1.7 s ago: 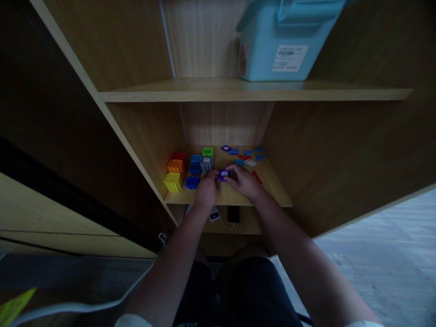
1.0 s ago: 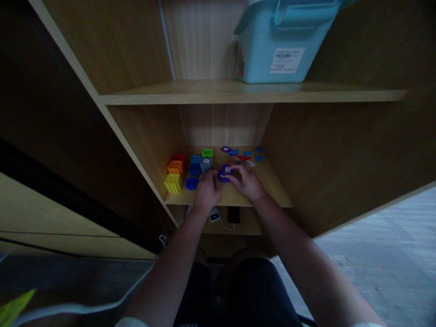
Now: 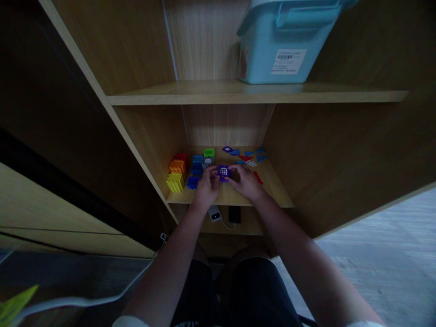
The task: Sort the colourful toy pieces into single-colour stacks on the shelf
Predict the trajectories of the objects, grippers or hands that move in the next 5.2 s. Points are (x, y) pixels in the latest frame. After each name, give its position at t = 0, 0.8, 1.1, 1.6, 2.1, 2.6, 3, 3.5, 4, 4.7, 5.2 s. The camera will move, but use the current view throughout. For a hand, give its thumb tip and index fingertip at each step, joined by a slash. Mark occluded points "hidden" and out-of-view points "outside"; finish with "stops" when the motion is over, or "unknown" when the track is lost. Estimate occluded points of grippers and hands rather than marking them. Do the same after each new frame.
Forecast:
right hand: (226, 179)/(227, 171) (229, 179)/(228, 172) (229, 180)/(228, 171) (229, 180)/(228, 171) (229, 181)/(228, 170) (228, 181)/(227, 170) (228, 181)/(227, 170) (228, 181)/(227, 170) (237, 170)/(235, 167) (238, 163)/(238, 157) unknown

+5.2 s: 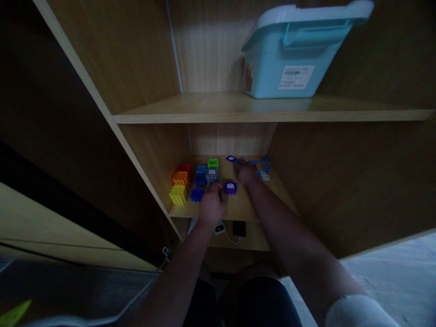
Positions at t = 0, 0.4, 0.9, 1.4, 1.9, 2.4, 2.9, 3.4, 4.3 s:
purple square piece with white centre: (240, 163) (240, 162) (239, 165) (238, 168) (237, 170) (237, 174) (238, 173) (238, 167) (231, 184)

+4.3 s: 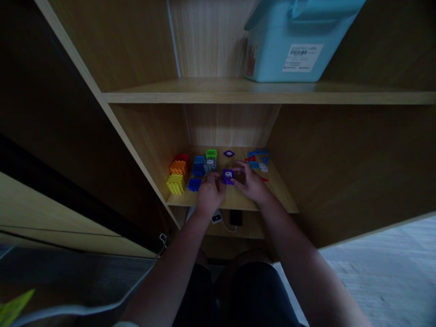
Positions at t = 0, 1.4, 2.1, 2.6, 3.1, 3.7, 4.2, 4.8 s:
purple square piece with white centre: (229, 153) (229, 153) (229, 153) (229, 153) (231, 154) (233, 156) (230, 172) (228, 174)
right hand: (232, 180)/(235, 163) (230, 183)/(233, 166) (230, 183)/(232, 166) (238, 165)/(233, 157) unknown

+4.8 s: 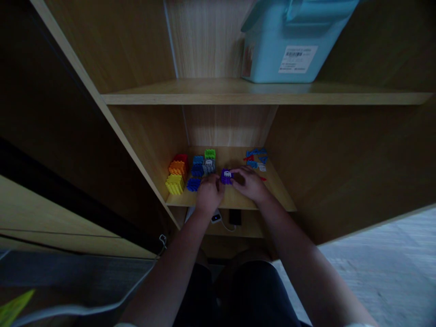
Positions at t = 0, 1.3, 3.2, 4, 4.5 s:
stack of purple square pieces: (226, 179) (227, 176) (225, 159) stops
purple square piece with white centre: (227, 174) (227, 173) (225, 156) stops
right hand: (232, 180)/(230, 174) (229, 182)/(232, 166) (254, 172)/(254, 165) (261, 172)/(260, 173) (258, 171)/(255, 170)

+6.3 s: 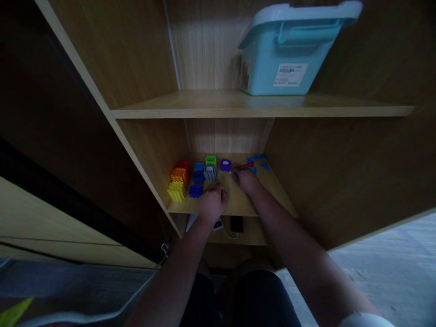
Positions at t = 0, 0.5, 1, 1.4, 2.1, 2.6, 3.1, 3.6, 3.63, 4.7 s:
light blue square piece: (253, 170) (253, 170) (253, 170) (250, 170) (246, 171) (245, 175) (217, 154) (196, 160) (196, 160) hidden

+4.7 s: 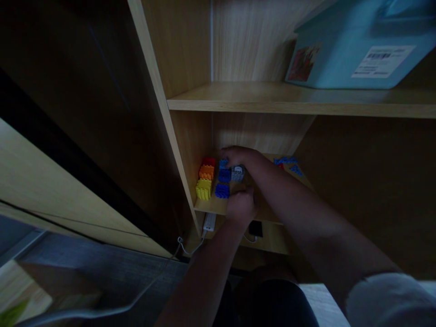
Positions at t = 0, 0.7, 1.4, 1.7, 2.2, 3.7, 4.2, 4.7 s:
red triangle piece: (304, 196) (304, 196) (304, 196) (301, 195) (298, 195) (283, 188) stops
red triangle piece: (279, 167) (279, 167) (280, 166) (279, 169) (279, 176) (265, 181) stops
left hand: (253, 196)/(251, 195) (252, 195)/(251, 195) (258, 196)/(258, 197) (259, 198)/(266, 195) (263, 192)/(271, 189) (257, 187)/(261, 183) stops

